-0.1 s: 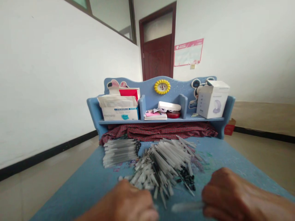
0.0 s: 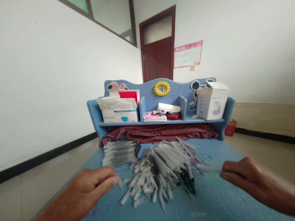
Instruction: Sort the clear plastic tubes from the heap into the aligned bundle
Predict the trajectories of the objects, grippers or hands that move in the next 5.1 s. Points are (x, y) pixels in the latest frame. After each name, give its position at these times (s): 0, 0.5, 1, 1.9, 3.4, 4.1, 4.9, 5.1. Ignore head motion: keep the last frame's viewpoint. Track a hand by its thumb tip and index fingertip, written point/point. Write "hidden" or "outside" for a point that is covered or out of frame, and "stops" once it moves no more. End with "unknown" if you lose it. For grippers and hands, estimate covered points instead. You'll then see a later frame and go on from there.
left hand: (128, 181)/(123, 196) (146, 178)/(143, 180) (120, 162)/(121, 164) (118, 168)/(121, 169) (142, 173)/(146, 174) (141, 170)/(146, 167) (142, 171)/(147, 173) (142, 169)/(145, 176)
right hand: (213, 176)/(222, 188) (177, 144)/(179, 147) (177, 145)/(180, 147) (175, 142)/(179, 147) (160, 159)/(168, 169) (158, 157)/(164, 162) (160, 159)/(164, 161) (161, 157)/(164, 155)

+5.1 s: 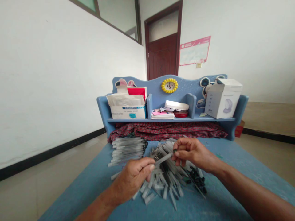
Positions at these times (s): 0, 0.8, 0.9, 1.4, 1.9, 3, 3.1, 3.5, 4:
clear plastic pen tube: (163, 160) (148, 154) (149, 154) (150, 154) (155, 158) (197, 203) (223, 164) (188, 142) hidden
clear plastic pen tube: (119, 174) (119, 174) (119, 174) (119, 174) (119, 174) (119, 174) (119, 174) (124, 172) (128, 170)
thin pen refill: hidden (185, 133) (175, 140) hidden hidden hidden hidden hidden hidden
left hand: (153, 166)/(156, 173) (143, 158)/(144, 164) (143, 158)/(144, 164) (144, 158)/(145, 165) (148, 163)/(149, 169) (152, 205)/(142, 216) (144, 177)/(134, 194) (147, 167)/(147, 170) (123, 164)/(124, 167)
right hand: (173, 154)/(175, 153) (191, 130)/(191, 128) (187, 137)/(185, 136) (197, 157)/(196, 161) (197, 165)/(199, 170) (226, 212)/outside (235, 176)/(244, 187) (191, 148)/(195, 152) (189, 148)/(194, 152)

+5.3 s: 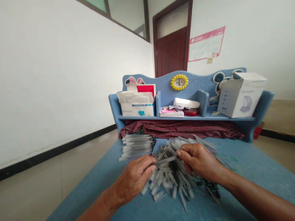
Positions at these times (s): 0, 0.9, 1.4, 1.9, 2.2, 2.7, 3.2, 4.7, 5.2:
clear plastic pen tube: (165, 161) (166, 160) (166, 160) (167, 163) (167, 162) (167, 161) (160, 156) (155, 158) (150, 166)
left hand: (154, 167)/(158, 166) (154, 167)/(159, 165) (155, 167)/(159, 166) (156, 169)/(159, 171) (156, 168)/(159, 170) (155, 167)/(158, 169) (150, 162)/(152, 164) (148, 163)/(147, 168) (145, 160)/(142, 168)
right hand: (176, 153)/(186, 165) (176, 155)/(179, 156) (175, 156)/(177, 152) (178, 160)/(181, 159) (177, 158)/(182, 160) (181, 152)/(183, 147) (191, 141)/(192, 136) (209, 172)/(212, 176) (208, 173)/(214, 178)

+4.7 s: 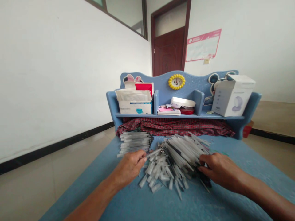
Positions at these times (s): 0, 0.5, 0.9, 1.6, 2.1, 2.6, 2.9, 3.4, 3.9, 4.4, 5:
clear plastic pen tube: (152, 154) (147, 162) (144, 167) stops
clear plastic pen tube: hidden hidden hidden (157, 153) (159, 156) (159, 154) (159, 153) (159, 154) (161, 154) (155, 155) (149, 150)
thin pen refill: hidden hidden hidden hidden hidden hidden hidden hidden hidden (166, 151) (172, 145)
left hand: (146, 158)/(145, 163) (143, 156)/(140, 164) (131, 157)/(132, 159) (148, 159)/(150, 160) (149, 161)/(152, 164) (149, 160)/(152, 161) (149, 160)/(153, 161) (149, 160)/(153, 162) (150, 160)/(153, 163) (148, 159)/(150, 163) (143, 155)/(142, 159)
right hand: (202, 166)/(205, 170) (202, 167)/(206, 171) (199, 162)/(204, 168) (166, 148)/(173, 158) (167, 153)/(172, 156) (168, 153)/(170, 150) (167, 153)/(167, 147) (168, 147)/(173, 154) (170, 149)/(173, 144) (175, 145)/(176, 142) (183, 141)/(179, 143)

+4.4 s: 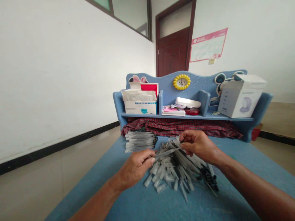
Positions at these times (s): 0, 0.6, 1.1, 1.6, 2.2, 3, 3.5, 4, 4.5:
clear plastic pen tube: (150, 166) (150, 166) (150, 166) (150, 166) (151, 156) (165, 173) (173, 180) (150, 151) (160, 150)
clear plastic pen tube: (160, 154) (154, 149) (155, 151) (151, 159) (150, 154) (167, 171) (174, 177) (207, 138) (192, 138)
thin pen refill: (171, 151) (177, 144) hidden hidden hidden hidden hidden hidden hidden
left hand: (153, 158)/(155, 162) (148, 154)/(147, 158) (149, 154)/(149, 157) (148, 168)/(143, 166) (147, 164)/(143, 168) (159, 180)/(153, 185) (166, 188)/(155, 195) (149, 156)/(142, 165) (158, 154)/(151, 163)
right hand: (181, 145)/(181, 142) (189, 141)/(185, 143) (185, 156)/(185, 159) (213, 166)/(211, 168) (206, 162)/(208, 166) (182, 171)/(184, 174) (188, 191)/(195, 189) (215, 146)/(221, 154) (197, 142)/(200, 146)

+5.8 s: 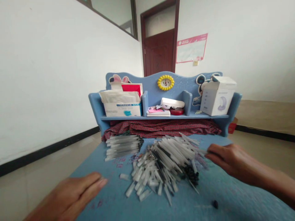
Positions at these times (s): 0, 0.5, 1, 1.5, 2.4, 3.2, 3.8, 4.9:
clear plastic pen tube: (201, 152) (182, 138) hidden hidden hidden hidden hidden hidden
left hand: (107, 186)/(101, 198) (139, 162)/(133, 167) (121, 160)/(122, 161) (122, 157)/(123, 160) (151, 153)/(153, 154) (150, 158)/(152, 159) (149, 157)/(151, 159) (150, 159)/(152, 163)
right hand: (205, 156)/(211, 160) (180, 146)/(186, 148) (185, 144)/(189, 145) (179, 146)/(185, 150) (166, 145)/(171, 149) (162, 150)/(167, 154) (162, 145)/(171, 153) (164, 151)/(166, 152)

